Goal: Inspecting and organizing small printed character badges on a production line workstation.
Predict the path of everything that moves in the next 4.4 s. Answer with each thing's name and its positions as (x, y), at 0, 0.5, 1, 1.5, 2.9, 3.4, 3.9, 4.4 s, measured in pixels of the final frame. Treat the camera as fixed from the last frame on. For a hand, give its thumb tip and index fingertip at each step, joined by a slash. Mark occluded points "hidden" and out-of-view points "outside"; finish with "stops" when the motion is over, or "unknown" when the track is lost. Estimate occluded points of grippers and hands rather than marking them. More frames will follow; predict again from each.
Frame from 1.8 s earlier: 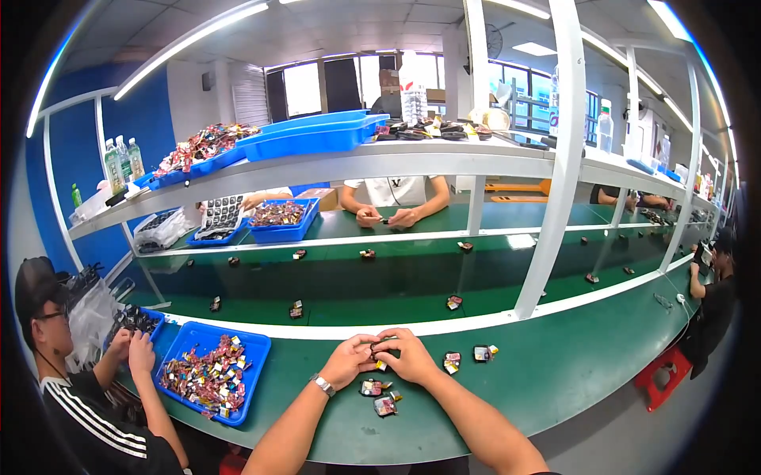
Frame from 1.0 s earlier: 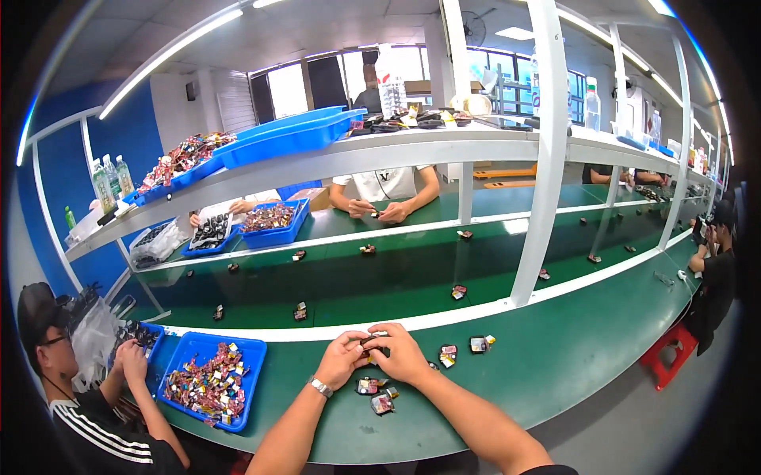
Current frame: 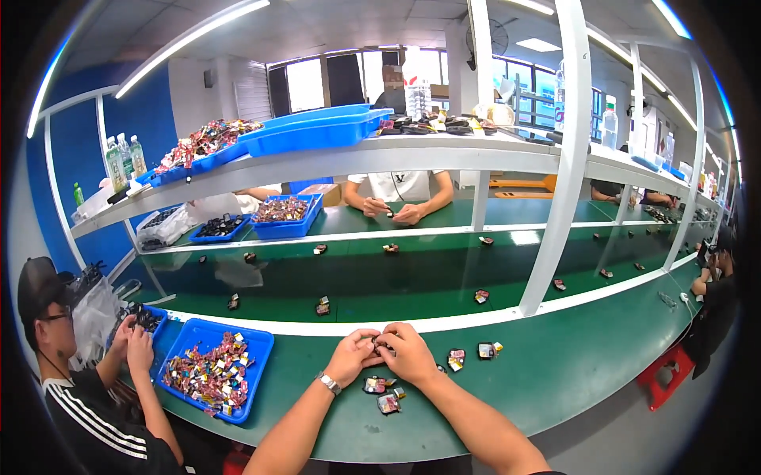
small black badge with pink face and yellow tab: (379, 344) (379, 344) (379, 343) (382, 344) hidden (442, 303) stops
small black badge with pink face and yellow tab: (322, 306) (322, 306) (322, 306) (322, 306) (322, 306) (294, 358) (338, 345) (345, 348)
left hand: (371, 344)/(377, 334) (373, 344)/(379, 336) (373, 344)/(378, 335) (372, 343)/(375, 334) (342, 328)/(344, 326) (354, 325)/(368, 332) (373, 338)/(385, 337) (377, 344)/(386, 332)
right hand: (381, 348)/(381, 341) (381, 347)/(382, 343) (380, 345)/(382, 341) (382, 345)/(382, 339) (391, 296)/(405, 287) (390, 354)/(385, 328) (393, 341)/(391, 329) (389, 343)/(386, 332)

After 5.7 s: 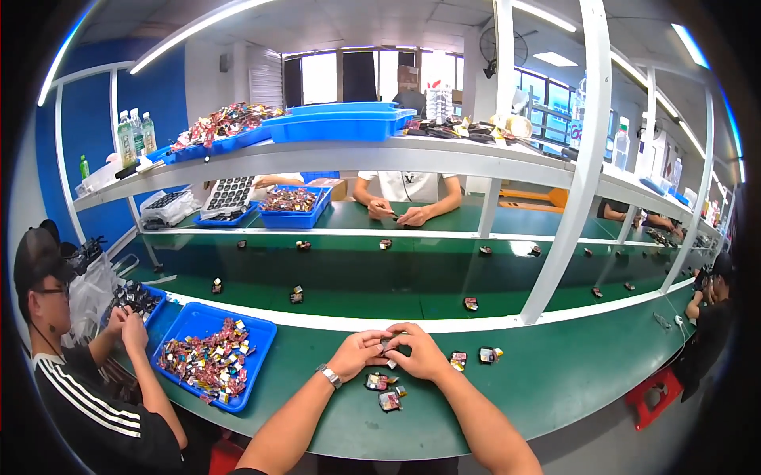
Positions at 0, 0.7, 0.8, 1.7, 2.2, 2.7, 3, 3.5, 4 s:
small black badge with pink face and yellow tab: (388, 347) (386, 344) (387, 344) (384, 339) (385, 343) (383, 343) (384, 342) (394, 327) (437, 300)
left hand: (382, 346)/(390, 335) (379, 344)/(387, 335) (380, 344)/(388, 335) (376, 342)/(382, 331) (378, 339)/(385, 330) (379, 340)/(386, 331) (380, 340)/(387, 331) (367, 328)/(371, 318) (343, 320)/(346, 317)
right hand: (392, 353)/(389, 348) (387, 351)/(384, 345) (387, 351)/(384, 346) (384, 349)/(381, 342) (387, 343)/(387, 337) (385, 344)/(387, 337) (386, 344)/(387, 338) (390, 328)/(392, 315) (353, 310)/(372, 288)

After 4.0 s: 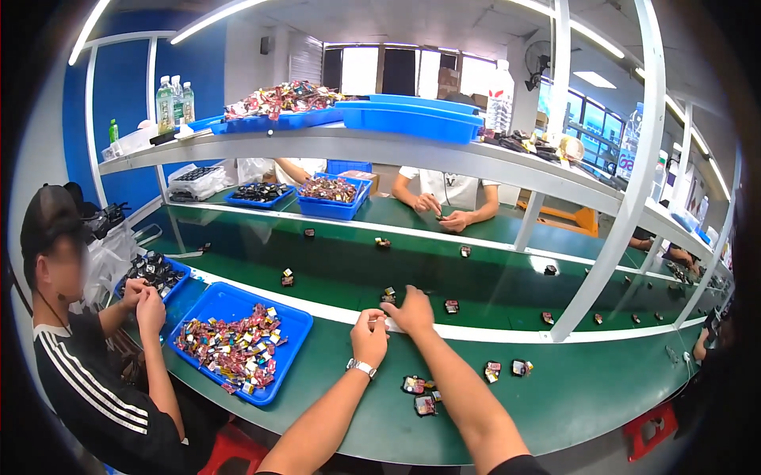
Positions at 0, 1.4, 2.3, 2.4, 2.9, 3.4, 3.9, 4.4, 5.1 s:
small black badge with pink face and yellow tab: (388, 297) (435, 350) (438, 350) (438, 350) (439, 346) (442, 342) (438, 346) (436, 347) (445, 298)
left hand: (377, 319)/(380, 316) (412, 346)/(419, 336) (411, 345)/(417, 337) (411, 345)/(417, 338) (411, 345)/(415, 336) (411, 342)/(414, 333) (409, 343)/(415, 334) (411, 344)/(416, 337) (400, 329)/(398, 314)
right hand: (385, 309)/(407, 289) (423, 357)/(422, 350) (420, 354)/(418, 348) (420, 354)/(418, 348) (420, 353)/(418, 346) (421, 350)/(419, 341) (420, 351)/(422, 344) (419, 348)/(421, 344) (429, 306)/(432, 298)

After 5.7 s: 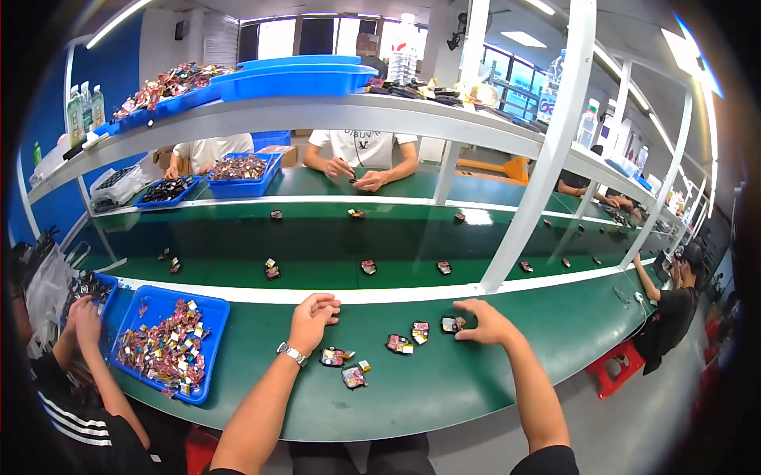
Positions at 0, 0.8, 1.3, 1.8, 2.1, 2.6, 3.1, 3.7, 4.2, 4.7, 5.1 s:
small black badge with grey face and yellow tab: (451, 324) (348, 318) (351, 323) (355, 321) (357, 328) (358, 324) (362, 322) (360, 320) stops
left hand: (330, 309)/(333, 298) (337, 312)/(347, 303) (344, 320)/(351, 310) (347, 328)/(353, 310) (348, 328)/(354, 316) (342, 323)/(350, 313) (343, 322)/(348, 312) stops
right hand: (457, 336)/(456, 305) (358, 330)/(349, 303) (359, 331)/(357, 324) (356, 326)/(356, 322) (357, 336)/(354, 330) (353, 332)/(351, 327) (351, 329)/(350, 324) (351, 329)/(348, 321) stops

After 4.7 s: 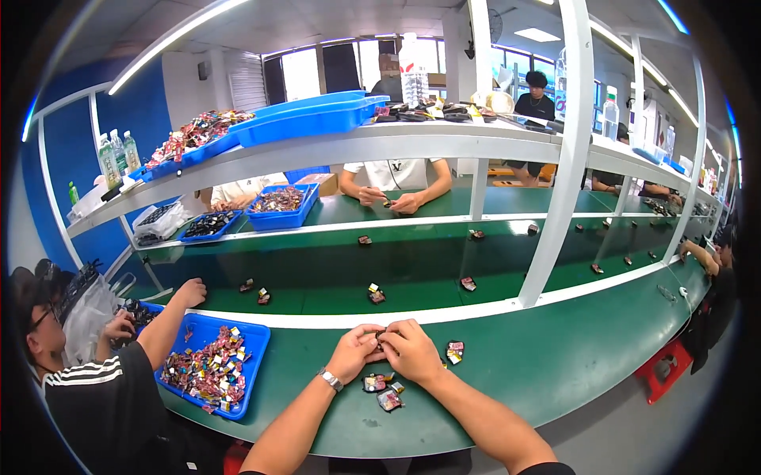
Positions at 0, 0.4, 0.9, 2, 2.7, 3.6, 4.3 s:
small black badge with grey face and yellow tab: (382, 340) (379, 340) (382, 335) (516, 284) stops
small black badge with pink face and yellow tab: (376, 294) (376, 294) (376, 294) (404, 291) (370, 345) (374, 343) (382, 347)
right hand: (386, 345)/(385, 339) (386, 346)/(384, 338) (386, 342)/(386, 333) (401, 302)/(413, 283) (384, 342)/(386, 328) (393, 346)/(393, 341) (390, 352)/(389, 348)

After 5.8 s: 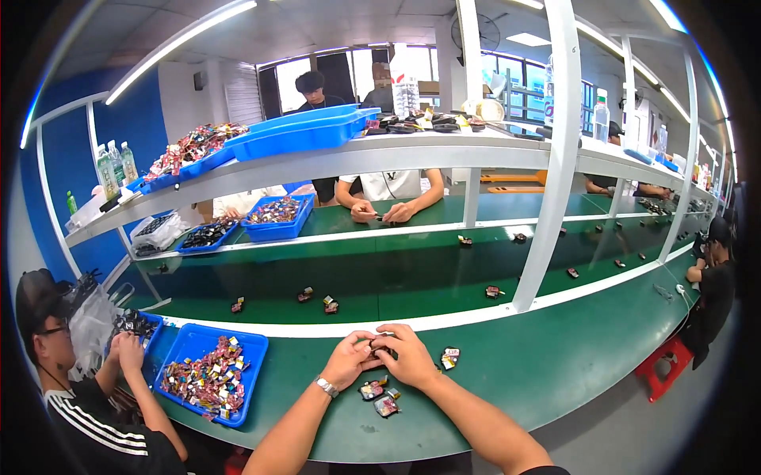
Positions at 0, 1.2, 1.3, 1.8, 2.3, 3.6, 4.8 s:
small black badge with pink face and yellow tab: (379, 346) (374, 345) (376, 345) (376, 341) (425, 294) (447, 294) (447, 294)
small black badge with pink face and yellow tab: (449, 357) (449, 357) (449, 357) (449, 357) (449, 357) (382, 349) (390, 357)
left hand: (370, 346)/(373, 338) (371, 345)/(374, 336) (372, 345)/(374, 336) (371, 344)/(372, 335) (370, 340)/(373, 330) (383, 353)/(389, 337) (384, 357)/(390, 345)
right hand: (382, 352)/(377, 346) (384, 353)/(380, 346) (384, 351)/(379, 345) (380, 353)/(378, 343) (422, 299)/(425, 293) (392, 349)/(390, 343) (394, 362)/(392, 357)

